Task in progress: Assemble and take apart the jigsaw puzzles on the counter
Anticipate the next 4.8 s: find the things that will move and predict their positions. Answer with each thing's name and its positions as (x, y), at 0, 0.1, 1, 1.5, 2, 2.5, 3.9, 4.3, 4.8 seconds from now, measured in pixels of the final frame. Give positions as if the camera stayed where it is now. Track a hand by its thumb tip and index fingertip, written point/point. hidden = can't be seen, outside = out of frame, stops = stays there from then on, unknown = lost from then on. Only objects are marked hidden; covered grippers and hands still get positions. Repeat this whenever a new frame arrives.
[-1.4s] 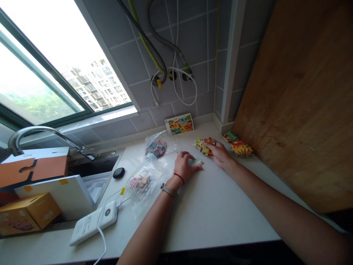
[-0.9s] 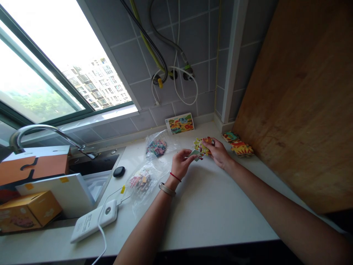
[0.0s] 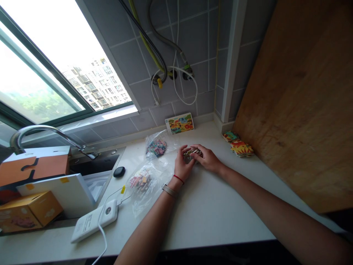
stack of multicolored puzzle pieces: (191, 154) (193, 154) (193, 154) (192, 154) (193, 156) (194, 156) (166, 185) (165, 184) (163, 189)
clear plastic bag of pastel puzzle pieces: (143, 183) (143, 183) (143, 183) (143, 183) (143, 183) (143, 183) (155, 189) (159, 183) (159, 183)
left hand: (196, 158)/(187, 147) (196, 161)/(190, 148) (193, 162)/(189, 146) (193, 159)/(189, 146) (196, 163)/(189, 146) (195, 165)/(183, 143) (157, 208)/(152, 185) (154, 214)/(150, 189) (158, 204)/(159, 196)
right hand: (191, 154)/(189, 148) (190, 158)/(189, 147) (192, 160)/(191, 149) (193, 154)/(189, 147) (195, 161)/(188, 148) (194, 161)/(193, 156) (159, 184)/(164, 175) (161, 193)/(167, 166) (163, 191)/(164, 186)

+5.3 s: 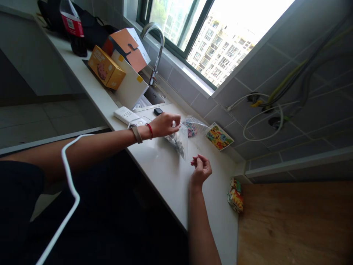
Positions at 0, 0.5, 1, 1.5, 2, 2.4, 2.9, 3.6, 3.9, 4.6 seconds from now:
clear plastic bag of pastel puzzle pieces: (177, 138) (177, 108) (178, 113) (175, 118) stops
stack of orange and yellow puzzle pieces: (236, 200) (236, 200) (236, 200) (236, 200) (236, 200) (236, 200) (236, 200) (236, 192) (234, 198) (234, 200)
left hand: (180, 127)/(177, 128) (192, 87)/(189, 87) (191, 104)/(189, 102) (200, 133)/(200, 128) (211, 158)/(213, 148) (208, 159)/(214, 154) (207, 161)/(203, 167) (206, 156)/(203, 163) stops
right hand: (199, 158)/(198, 156) (193, 157)/(191, 155) (192, 156)/(190, 154) (191, 156)/(190, 154) (209, 158)/(198, 148) (205, 156)/(191, 152) (206, 172)/(204, 170) (228, 198)/(233, 180) (234, 211)/(231, 190) (236, 211)/(231, 191)

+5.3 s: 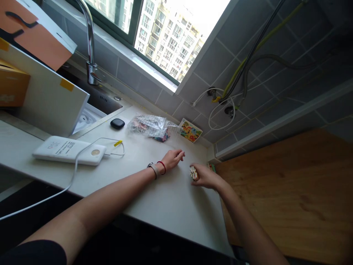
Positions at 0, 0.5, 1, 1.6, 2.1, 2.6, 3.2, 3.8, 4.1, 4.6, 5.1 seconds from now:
stack of orange and yellow puzzle pieces: (194, 173) (179, 171) (192, 175) (194, 172) (191, 172) (176, 179) stops
lion face puzzle piece: hidden (174, 171) (175, 171) (176, 168) (175, 167) (170, 166) (179, 154) (180, 159) (185, 161) (188, 166) (189, 168)
yellow puzzle piece with orange stripes: hidden hidden hidden (193, 171) (192, 171) (197, 171) (199, 168) (186, 174) (205, 167) (194, 172) (188, 177)
left hand: (184, 152)/(184, 158) (177, 141)/(176, 149) (182, 150)/(178, 156) (182, 177)/(186, 167) (183, 175)/(186, 169) (172, 175)/(175, 162) (182, 163)/(184, 150) (184, 166)/(184, 153) (189, 168)/(190, 155) (188, 170)/(187, 170) (190, 174)/(189, 172)
right hand: (193, 184)/(189, 168) (181, 180)/(178, 163) (189, 184)/(189, 163) (190, 177)/(191, 165) (189, 173)/(191, 163) (191, 171)/(193, 163) (195, 170)/(194, 162) (185, 181)/(182, 170) (203, 169)/(201, 163) (190, 174)/(192, 166) (193, 171)/(189, 168)

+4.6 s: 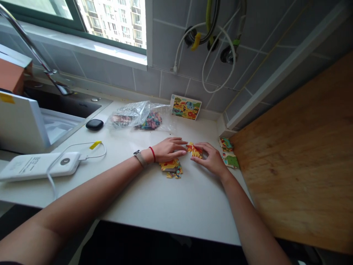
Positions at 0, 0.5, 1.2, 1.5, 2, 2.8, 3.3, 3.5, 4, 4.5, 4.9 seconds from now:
yellow puzzle piece with orange stripes: (196, 153) (192, 161) (193, 162) (193, 162) (191, 161) stops
left hand: (185, 153)/(188, 153) (187, 158)/(190, 154) (187, 161)/(189, 157) (188, 160)/(189, 156) (186, 150)/(187, 154) (186, 152)/(187, 153) (183, 143)/(187, 149) (182, 140)/(187, 151) (178, 136)/(185, 149) (182, 142)/(183, 150) (184, 140)/(184, 150)
right hand: (191, 157)/(193, 147) (195, 153)/(191, 150) (192, 154)/(189, 152) (192, 155)/(189, 152) (190, 156)/(187, 151) (189, 153)/(184, 147) (174, 167)/(174, 161) (162, 181)/(162, 161) (164, 173)/(163, 163) (168, 167)/(169, 162) (171, 169)/(173, 163)

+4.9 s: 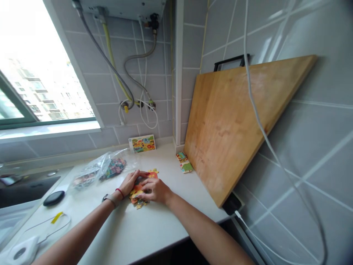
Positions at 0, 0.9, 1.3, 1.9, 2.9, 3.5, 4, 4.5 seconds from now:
stack of orange and yellow puzzle pieces: (138, 197) (138, 197) (138, 197) (138, 197) hidden hidden hidden (131, 200)
orange puzzle piece with gray edge: (140, 189) (147, 174) (162, 175) (161, 179) (162, 180) (161, 181) (160, 181) (157, 182)
left hand: (141, 170)/(147, 177) (143, 175)/(148, 179) (149, 188)/(154, 184) (150, 188)/(155, 185) (153, 195)/(157, 192) (153, 195)/(157, 192) (152, 194)/(156, 192) (148, 188)/(149, 189)
right hand: (137, 199)/(139, 193) (150, 174)/(150, 169) (161, 169)/(161, 169) (159, 173)/(162, 173) (159, 176)/(160, 174) (159, 176)/(160, 174) (158, 176)/(158, 175) (155, 176)/(156, 177)

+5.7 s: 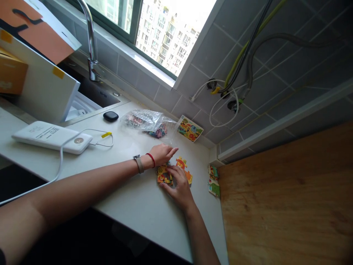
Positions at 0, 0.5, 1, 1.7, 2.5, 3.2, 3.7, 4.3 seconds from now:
yellow puzzle piece with brown animal print: (165, 177) (198, 166) (189, 168) stops
mostly yellow puzzle piece: hidden hidden hidden hidden hidden (170, 164) (177, 152) (180, 152)
left hand: (178, 149)/(170, 158) (181, 162)/(177, 164) (175, 174)/(178, 173) (177, 174)/(178, 173) (177, 167)/(177, 168) (169, 174)/(173, 165) (182, 144)/(178, 146) (182, 143)/(180, 145)
right hand: (161, 184)/(165, 168) (193, 169)/(196, 164) (188, 171)/(191, 165) (194, 170)/(190, 166) (192, 171)/(189, 168) (190, 172)/(189, 167) (190, 170)/(188, 168) (185, 174)/(180, 171)

